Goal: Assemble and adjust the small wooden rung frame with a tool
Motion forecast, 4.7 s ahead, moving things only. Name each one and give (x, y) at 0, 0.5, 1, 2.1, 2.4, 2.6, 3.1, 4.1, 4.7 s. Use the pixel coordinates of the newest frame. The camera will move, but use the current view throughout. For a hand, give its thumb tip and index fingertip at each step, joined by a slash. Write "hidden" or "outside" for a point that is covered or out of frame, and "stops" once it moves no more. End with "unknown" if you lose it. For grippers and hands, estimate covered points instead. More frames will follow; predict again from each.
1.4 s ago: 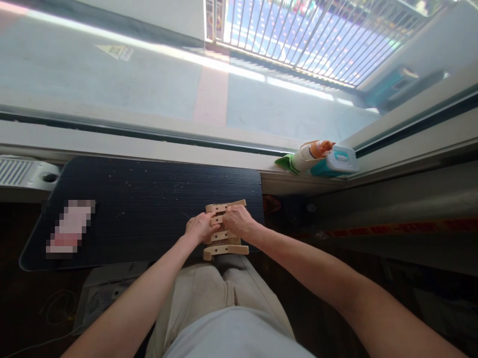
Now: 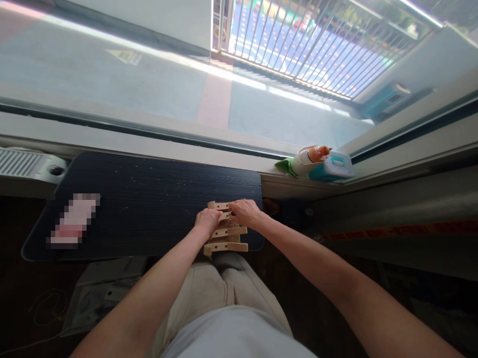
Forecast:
left hand: (221, 219)/(221, 219) (221, 219)/(221, 219) (219, 220)/(219, 208) stops

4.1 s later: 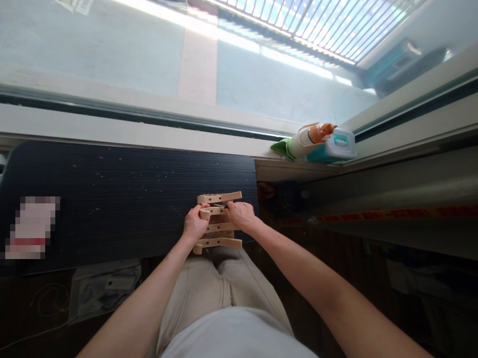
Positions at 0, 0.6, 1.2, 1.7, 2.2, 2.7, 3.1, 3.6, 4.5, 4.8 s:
small black-handled screwdriver: (224, 206) (227, 204) (223, 204) (220, 206) (229, 214) (233, 212) (236, 210) (232, 205) (233, 205) (228, 205)
right hand: (226, 208)/(230, 211) (229, 206)/(233, 207) (228, 212)/(228, 214) (227, 216)/(226, 218) (233, 217)/(234, 217) (233, 211)/(231, 212) (243, 213)/(243, 215) (239, 215)/(236, 217) (237, 210)/(237, 209) (236, 213)/(233, 213)

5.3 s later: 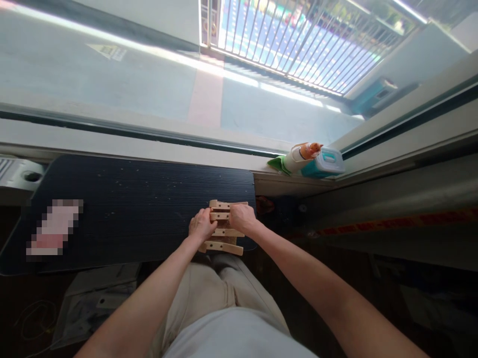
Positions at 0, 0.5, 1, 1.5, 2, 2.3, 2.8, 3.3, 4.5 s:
right hand: (232, 216)/(233, 216) (235, 216)/(232, 215) (233, 215)/(233, 212) (234, 213)/(235, 213) (234, 213)/(236, 216) (232, 219)/(232, 222) (234, 213)/(235, 214) (226, 218)/(226, 221) (218, 215)/(216, 217)

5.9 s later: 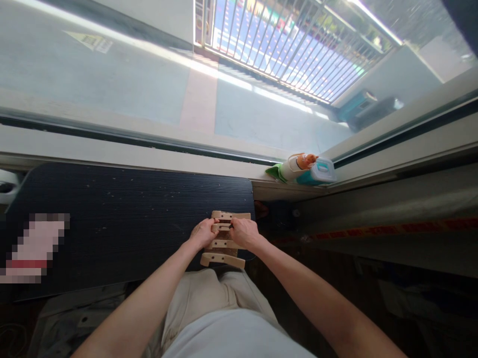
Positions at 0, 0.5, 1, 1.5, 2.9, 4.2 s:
small wooden rung frame: (225, 240) (227, 238) (225, 237) (223, 227) stops
small black-handled screwdriver: (229, 224) (250, 241) (245, 254) (238, 203) (241, 243) (238, 244)
left hand: (217, 230)/(219, 223) (203, 217)/(207, 213) (216, 211)/(217, 211) (216, 245)/(213, 250) (228, 242)/(225, 240) (227, 240)/(225, 242)
right hand: (233, 228)/(234, 228) (252, 244)/(249, 242) (249, 258)/(244, 256) (240, 206)/(235, 203) (246, 245)/(245, 247) (242, 249)/(243, 250)

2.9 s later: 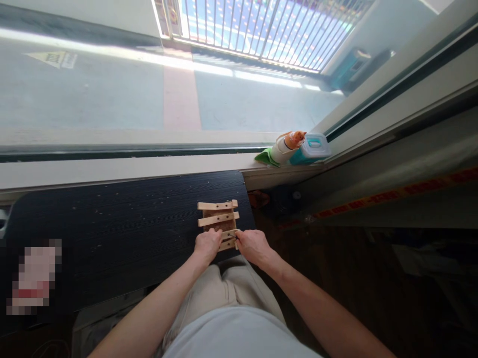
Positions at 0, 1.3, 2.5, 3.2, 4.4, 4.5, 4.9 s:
left hand: (223, 238)/(220, 236) (222, 236)/(221, 238) (221, 238)/(221, 238) (222, 237)/(221, 236) (215, 244)/(217, 232) (211, 245)/(212, 232) (215, 241)/(216, 235)
right hand: (239, 238)/(239, 240) (236, 243)/(238, 243) (234, 235)/(233, 236) (237, 231)/(239, 234) (234, 233)/(235, 231) stops

